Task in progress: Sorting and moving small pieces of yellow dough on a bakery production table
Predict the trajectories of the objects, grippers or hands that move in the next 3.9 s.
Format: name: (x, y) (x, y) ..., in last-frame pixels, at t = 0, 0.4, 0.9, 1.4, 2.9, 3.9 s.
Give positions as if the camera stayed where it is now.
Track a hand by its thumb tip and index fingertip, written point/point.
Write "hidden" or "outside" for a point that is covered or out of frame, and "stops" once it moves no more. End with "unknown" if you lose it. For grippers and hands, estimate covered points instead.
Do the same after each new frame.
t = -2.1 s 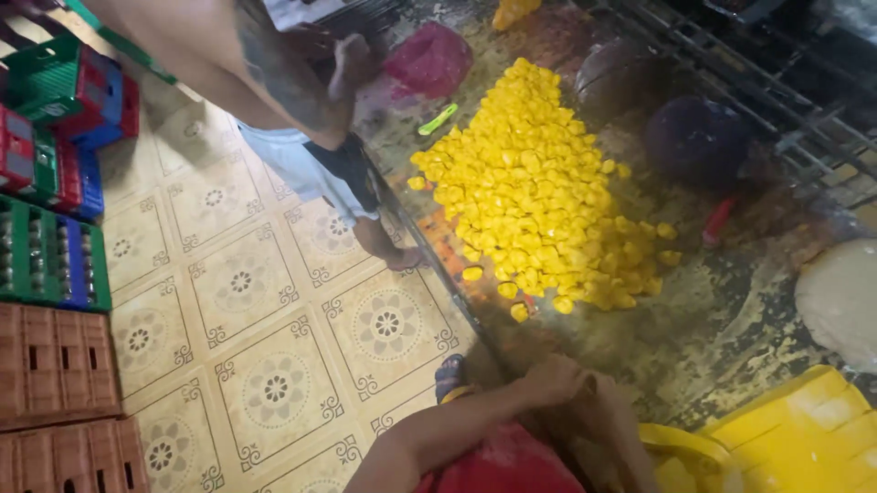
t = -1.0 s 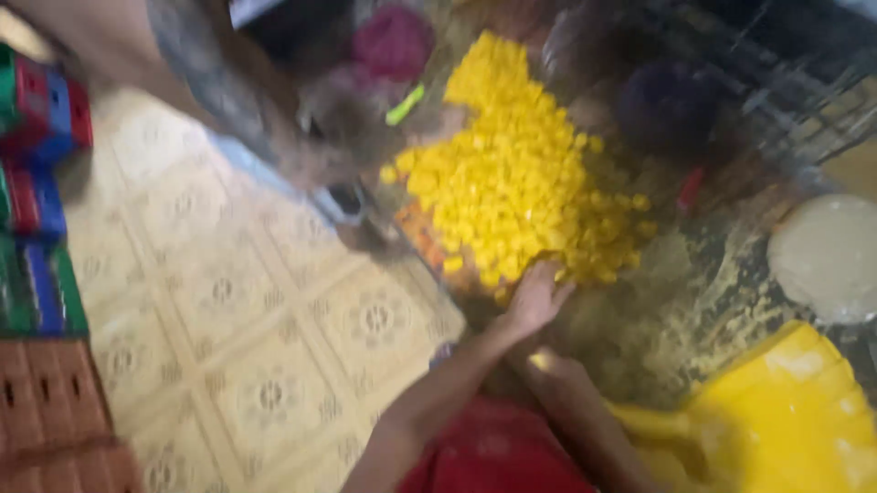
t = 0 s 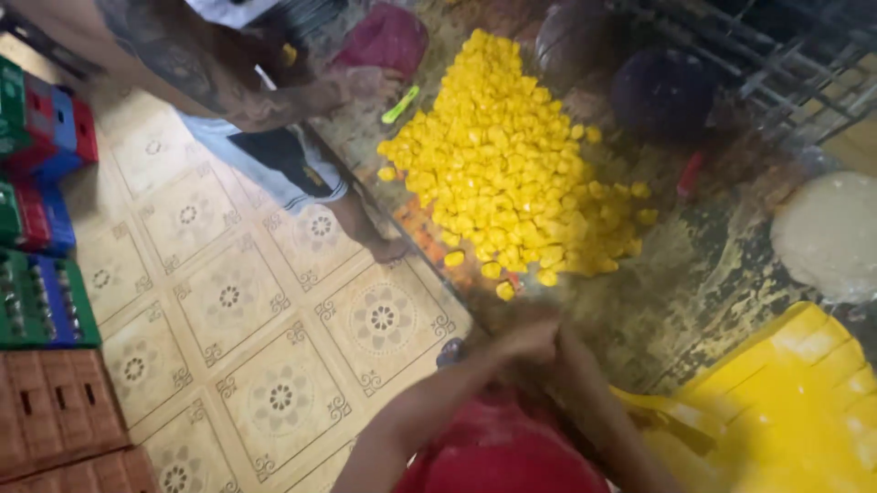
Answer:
yellow dough strip: (658, 405) (653, 410) (634, 402) (632, 391) (551, 338) hidden
left hand: (559, 341)/(558, 328) (570, 323)/(560, 331) (551, 347)/(556, 346) (561, 271)/(550, 239) (553, 278)/(543, 274) (556, 300)/(551, 273)
right hand: (531, 348)/(532, 340) (526, 377)/(538, 354) (532, 356)/(534, 348) (543, 338)/(554, 332) (541, 344)/(543, 342) (559, 319)/(556, 318)

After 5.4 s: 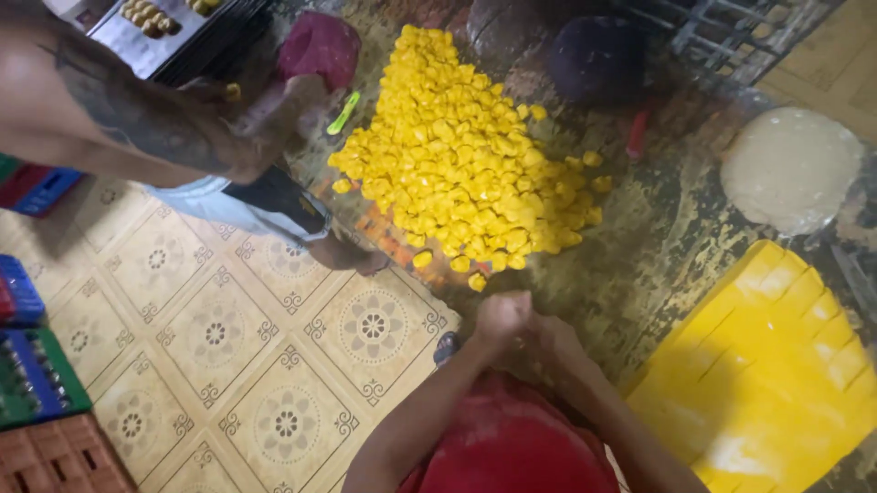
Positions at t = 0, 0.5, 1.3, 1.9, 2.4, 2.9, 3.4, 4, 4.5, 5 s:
yellow dough strip: hidden hidden hidden (523, 322) (522, 311) (520, 300) (518, 290) hidden hidden hidden
yellow dough strip: (696, 322) (696, 322) (696, 322) (696, 322) (696, 322) (696, 322) (696, 322) (729, 319) (728, 315) (717, 306)
left hand: (529, 293)/(521, 306) (531, 320)/(535, 313) (523, 291)/(521, 275) (524, 284)/(515, 298) (533, 343)/(536, 340) (521, 298)/(511, 307) (510, 265)/(505, 237) (647, 372)/(637, 368) (781, 250)/(770, 230) (594, 322)/(589, 311)
right hand: (516, 339)/(517, 328) (515, 342)/(520, 316) (523, 317)/(527, 308) (502, 346)/(510, 329) (514, 367)/(519, 339) (484, 340)/(501, 313) (495, 308)/(499, 310) (716, 383)/(714, 373) (763, 405)/(757, 395) (667, 385)/(676, 377)

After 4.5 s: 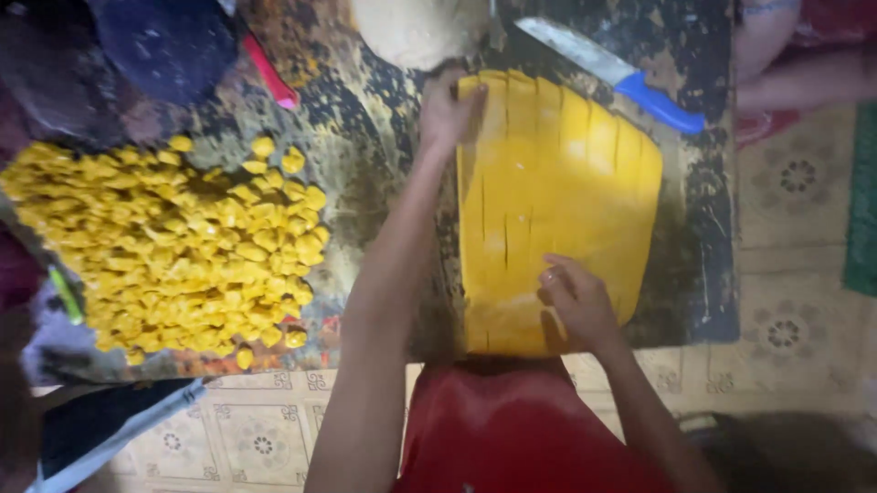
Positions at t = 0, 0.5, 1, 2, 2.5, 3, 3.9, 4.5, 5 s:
yellow dough strip: (473, 212) (418, 258) (362, 360) (348, 431) (355, 426) (362, 411) (339, 444) (374, 399) (376, 433)
left hand: (479, 89)/(459, 71) (396, 301)/(390, 290) (333, 378)/(321, 363) (296, 422)/(317, 421) (330, 411)/(313, 392) (302, 401)/(319, 398) (295, 383)/(306, 379) (328, 391)/(346, 389) (330, 410)/(330, 402)
right hand: (549, 276)/(548, 260) (469, 325)/(478, 302) (437, 322)/(454, 294) (325, 420)/(335, 404) (318, 436)/(308, 402) (344, 413)/(351, 402) (337, 444)/(332, 431) (345, 410)/(343, 393) (335, 407)/(326, 387)

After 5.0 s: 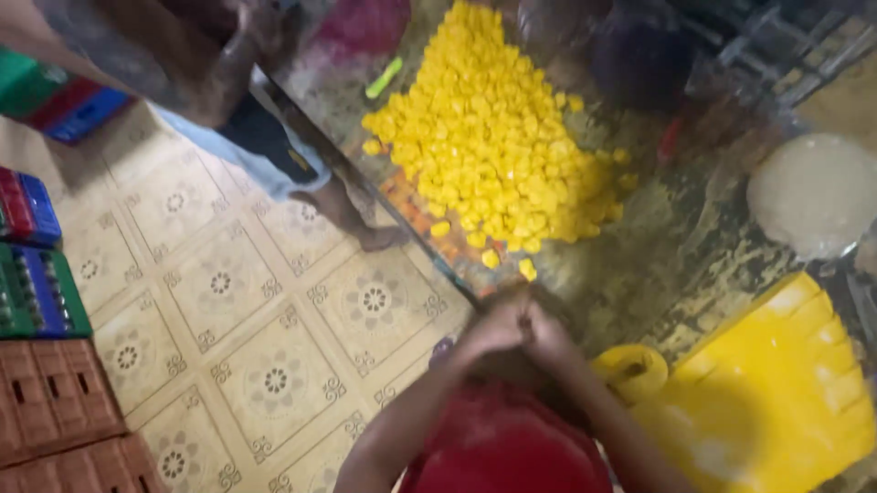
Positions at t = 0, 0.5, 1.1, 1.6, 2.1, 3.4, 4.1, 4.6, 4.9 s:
left hand: (530, 312)/(529, 308) (521, 277)/(513, 289) (525, 301)/(521, 312) (529, 318)/(534, 304) (521, 272)/(507, 252) (529, 282)/(524, 290) (536, 288)/(529, 294) (544, 317)/(538, 318) (537, 269)/(529, 279)
right hand: (522, 316)/(528, 298) (513, 328)/(516, 324) (519, 322)/(518, 312) (524, 325)/(525, 312) (518, 323)/(520, 315) (523, 329)/(526, 306) (522, 325)/(525, 329) (537, 324)/(534, 314) (526, 331)/(529, 329)

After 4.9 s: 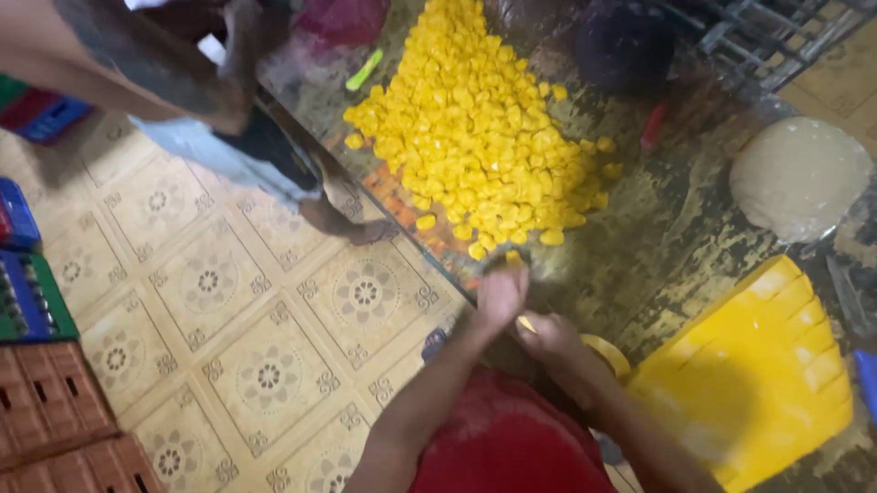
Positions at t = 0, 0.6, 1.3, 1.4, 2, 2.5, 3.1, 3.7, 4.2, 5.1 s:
yellow dough strip: (606, 352) (599, 357) (588, 346) (586, 352) (537, 323) (533, 314) (531, 323) (534, 307) hidden hidden
left hand: (526, 265)/(518, 275) (533, 302)/(527, 311) (530, 303)/(521, 316) (530, 296)/(522, 309) (541, 303)/(535, 306) (530, 258)/(520, 247) (532, 287)/(524, 304) (534, 285)/(523, 281) (533, 312)/(530, 315) (534, 307)/(528, 318)
right hand: (516, 327)/(519, 326) (522, 322)/(524, 313) (523, 328)/(526, 309) (521, 324)/(527, 307) (520, 333)/(531, 306) (519, 323)/(525, 315) (524, 320)/(527, 308) (519, 329)/(517, 315) (523, 335)/(534, 311) (524, 334)/(527, 315)

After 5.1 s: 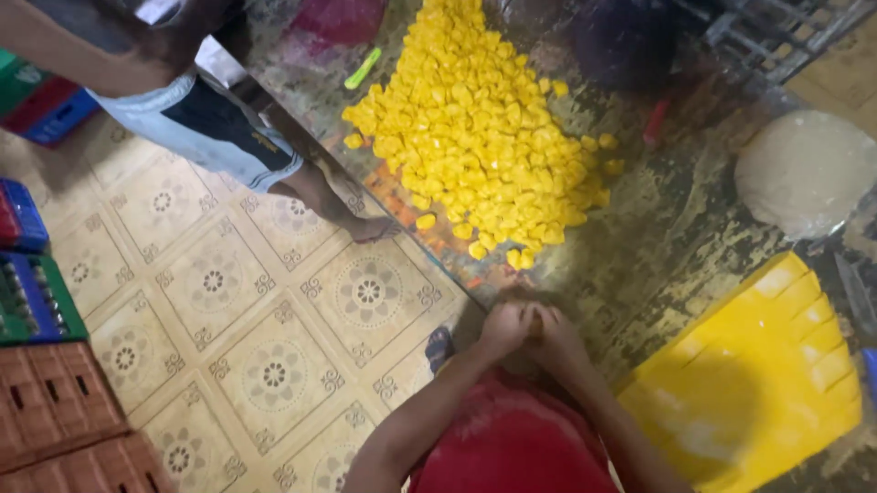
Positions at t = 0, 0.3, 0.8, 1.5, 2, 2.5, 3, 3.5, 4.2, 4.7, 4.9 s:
yellow dough strip: hidden (530, 325) (537, 319) (548, 308) hidden hidden hidden hidden hidden hidden hidden
yellow dough strip: (707, 325) (707, 325) (707, 325) (707, 325) (707, 325) (707, 325) (707, 325) (730, 317) (705, 323) (598, 321) (543, 331)
left hand: (534, 308)/(529, 318) (533, 283)/(526, 293) (537, 328)/(537, 331) (532, 267)/(514, 236) (542, 331)/(537, 343) (485, 265)/(476, 269) (504, 349)/(511, 342) (637, 356)/(629, 355) (753, 265)/(750, 248) (559, 319)/(563, 301) (480, 297)/(485, 282)
right hand: (523, 335)/(526, 315) (521, 324)/(525, 332) (523, 340)/(526, 327) (524, 329)/(526, 310) (534, 367)/(534, 343) (429, 339)/(439, 329) (497, 358)/(503, 353) (696, 380)/(701, 371) (781, 295)/(796, 276) (631, 337)/(644, 311) (556, 336)/(567, 315)

